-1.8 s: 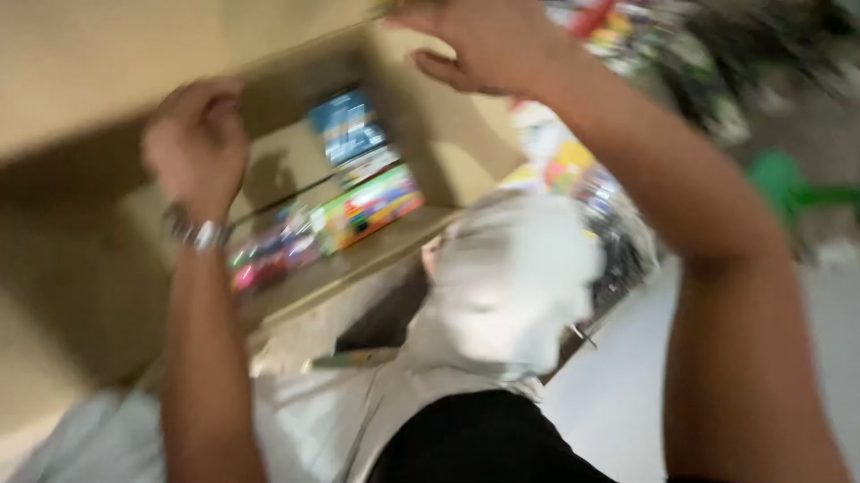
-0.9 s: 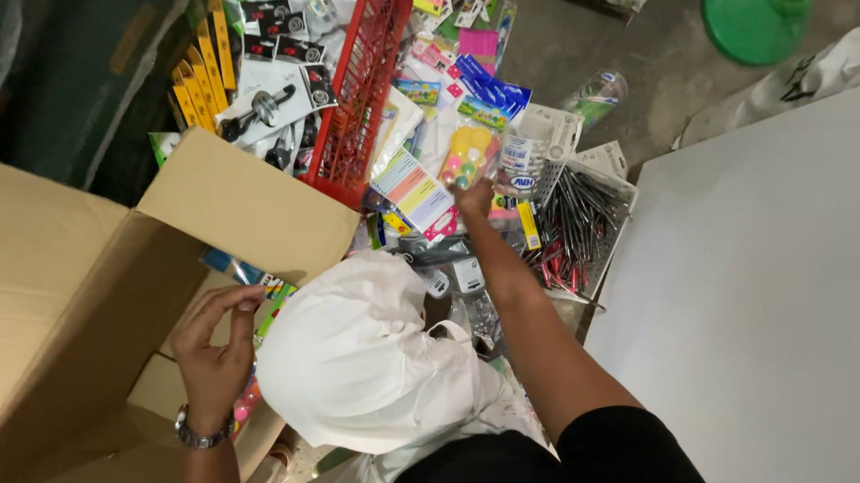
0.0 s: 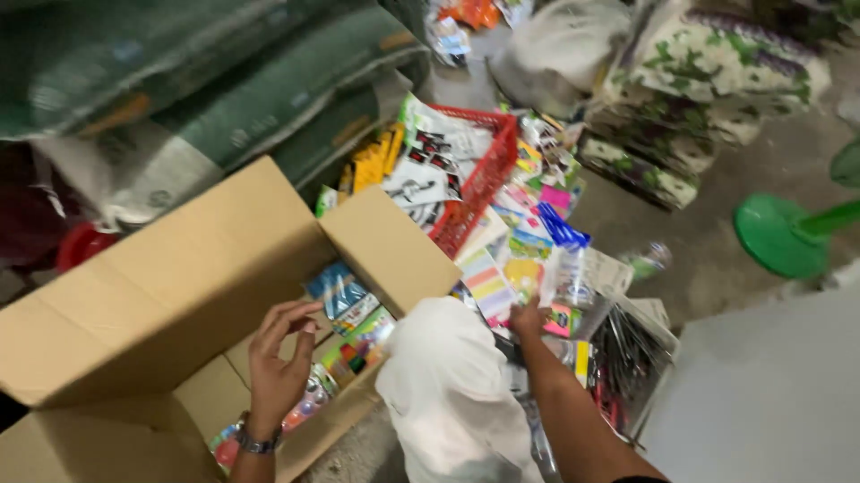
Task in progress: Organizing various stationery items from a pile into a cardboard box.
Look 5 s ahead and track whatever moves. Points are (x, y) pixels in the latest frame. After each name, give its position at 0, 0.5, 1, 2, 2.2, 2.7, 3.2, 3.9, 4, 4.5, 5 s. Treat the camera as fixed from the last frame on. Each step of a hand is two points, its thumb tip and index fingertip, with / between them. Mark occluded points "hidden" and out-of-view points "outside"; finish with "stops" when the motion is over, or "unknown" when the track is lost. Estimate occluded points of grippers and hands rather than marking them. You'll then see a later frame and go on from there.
yellow watercolor palette: (525, 275) (521, 264) (515, 264) (503, 265) (495, 278) (509, 211) (239, 343) (237, 401) (223, 407) (239, 400) (295, 426)
left hand: (311, 324)/(317, 305) (292, 333)/(298, 316) (266, 333)/(268, 316) (267, 328)/(271, 315) (271, 330)/(275, 317) (262, 339)/(263, 327) (286, 380)/(224, 314) (264, 375)/(299, 344) (236, 386)/(272, 356) (162, 425)/(142, 419) (170, 416)/(161, 411)
right hand: (514, 307)/(541, 291) (516, 281)/(530, 278) (510, 240)/(507, 239) (495, 273)/(508, 260) (496, 264)/(509, 254) (516, 215)/(523, 214) (265, 359)/(228, 277) (246, 329)/(240, 291) (248, 306)/(251, 288) (266, 334)/(263, 328) (325, 388)/(308, 377)

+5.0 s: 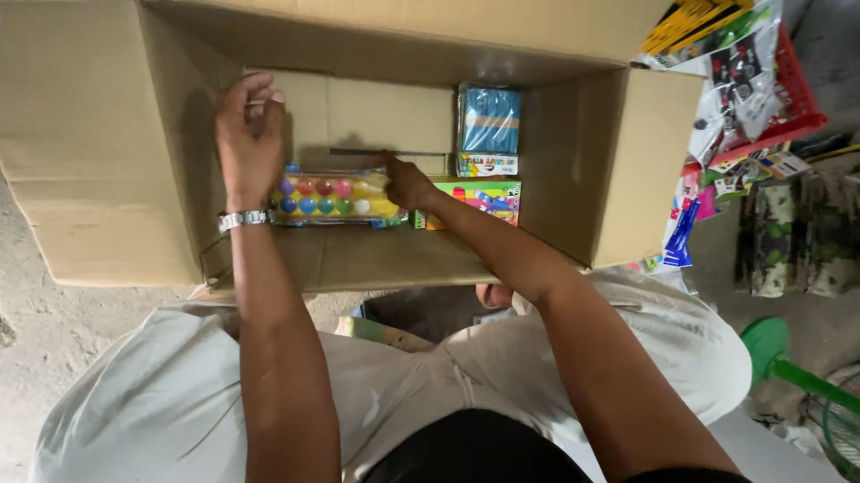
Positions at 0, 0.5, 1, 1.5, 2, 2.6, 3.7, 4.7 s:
yellow watercolor palette: (336, 196) (342, 199) (321, 205) stops
red watercolor palette: (627, 297) (627, 297) (627, 297) (627, 297) (627, 297) (653, 306) (742, 229) (263, 205)
left hand: (278, 98)/(271, 81) (294, 111)/(289, 90) (300, 108)/(301, 86) (488, 161)/(493, 150) (649, 235)/(649, 226) (681, 259)/(681, 253) (541, 165)/(526, 135) (236, 175)/(164, 88)
right hand: (390, 191)/(378, 163) (388, 197)/(359, 169) (405, 198)/(371, 160) (640, 184)/(645, 147) (604, 280)/(607, 280) (627, 297)/(621, 302) unknown

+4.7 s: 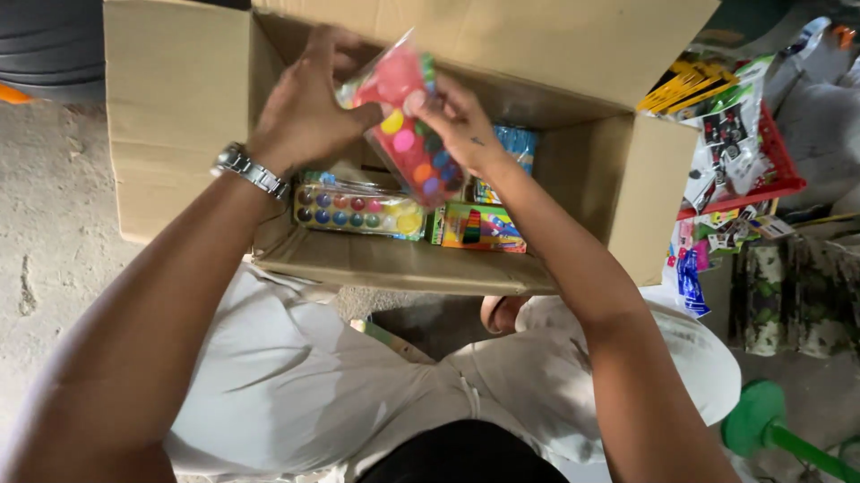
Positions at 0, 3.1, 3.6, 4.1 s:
red watercolor palette: (407, 131) (329, 203) stops
right hand: (414, 101)/(404, 86) (411, 143)/(417, 126) (422, 133)/(427, 105) (516, 83)/(535, 48)

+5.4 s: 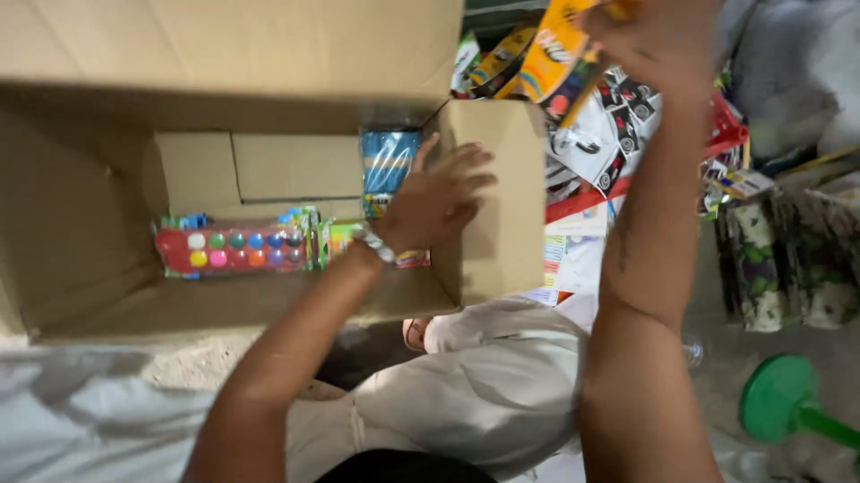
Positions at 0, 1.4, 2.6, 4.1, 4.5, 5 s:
yellow colored pencil pack: (562, 56) (313, 138) (331, 130) stops
yellow colored pencil pack: hidden hidden (556, 56) (318, 165) (314, 145) (340, 144)
left hand: (472, 204)/(484, 177) (312, 149)/(293, 141) (535, 146)/(524, 136) (300, 169)/(295, 155) (314, 152)/(305, 147) (321, 167)/(308, 161)
right hand: (588, 33)/(604, 17) (371, 139)/(371, 115) (561, 48)/(609, 23) (433, 140)/(425, 103) (426, 126)/(420, 96) (429, 127)/(421, 96)

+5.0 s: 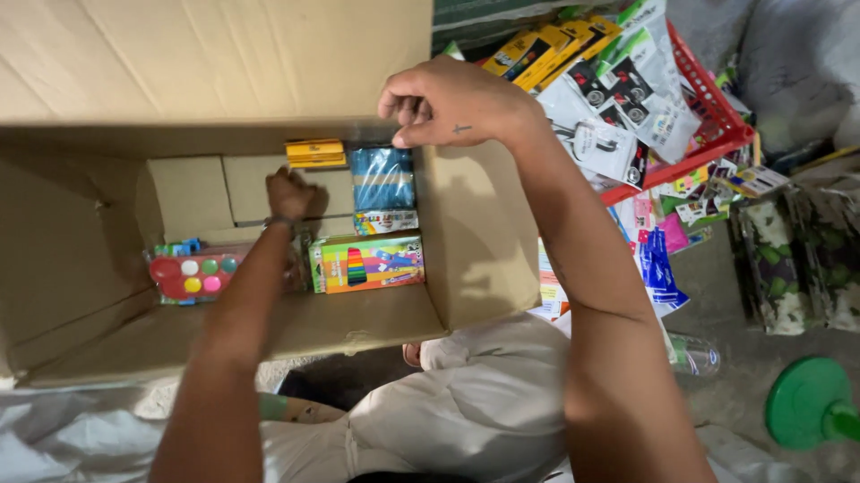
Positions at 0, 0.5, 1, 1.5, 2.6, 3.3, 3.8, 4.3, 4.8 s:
yellow colored pencil pack: hidden (543, 74) (548, 69) (610, 38) (311, 181) (316, 179) (381, 198) stops
yellow colored pencil pack: hidden hidden hidden hidden (554, 59) (565, 52) (570, 49) (603, 50) (466, 93)
left hand: (313, 184)/(300, 179) (500, 205)/(476, 202) (516, 194)/(505, 195) (525, 185)/(525, 160) (303, 193)/(290, 189) (308, 180)/(290, 168) (471, 221)/(475, 196) (542, 224)/(548, 212) (450, 166)/(442, 110)

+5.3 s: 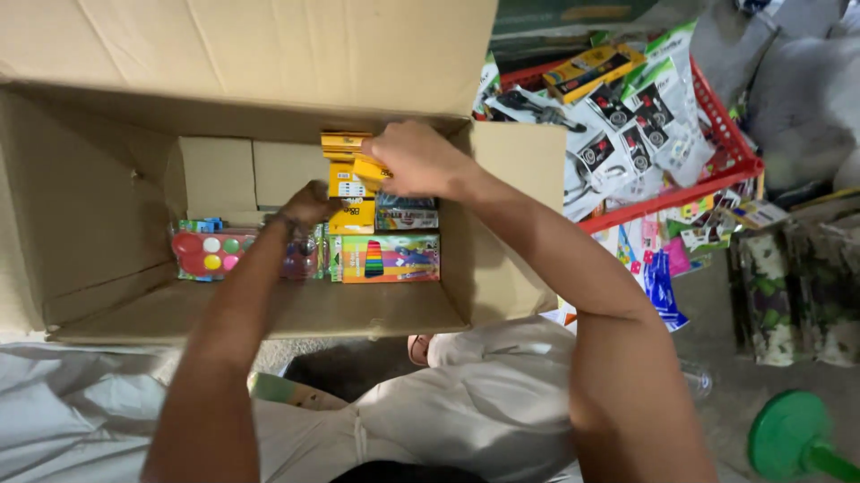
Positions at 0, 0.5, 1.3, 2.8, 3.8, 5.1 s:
yellow colored pencil pack: (351, 199) (343, 175) (330, 168) (388, 139) stops
yellow colored pencil pack: (372, 168) (346, 162) (334, 173) (365, 162) (379, 151) (395, 143)
yellow colored pencil pack: (593, 71) (593, 71) (593, 71) (603, 68) (515, 93) (399, 160)
left hand: (348, 208)/(336, 199) (331, 166)/(348, 175) (308, 149)/(340, 159) (330, 154)/(335, 146) (329, 122)/(351, 136) (364, 124)/(374, 123)
right hand: (382, 185)/(379, 162) (365, 175)/(359, 149) (343, 170)/(339, 161) (640, 40)/(642, 41) (575, 121)/(558, 73) (412, 158)/(419, 132)

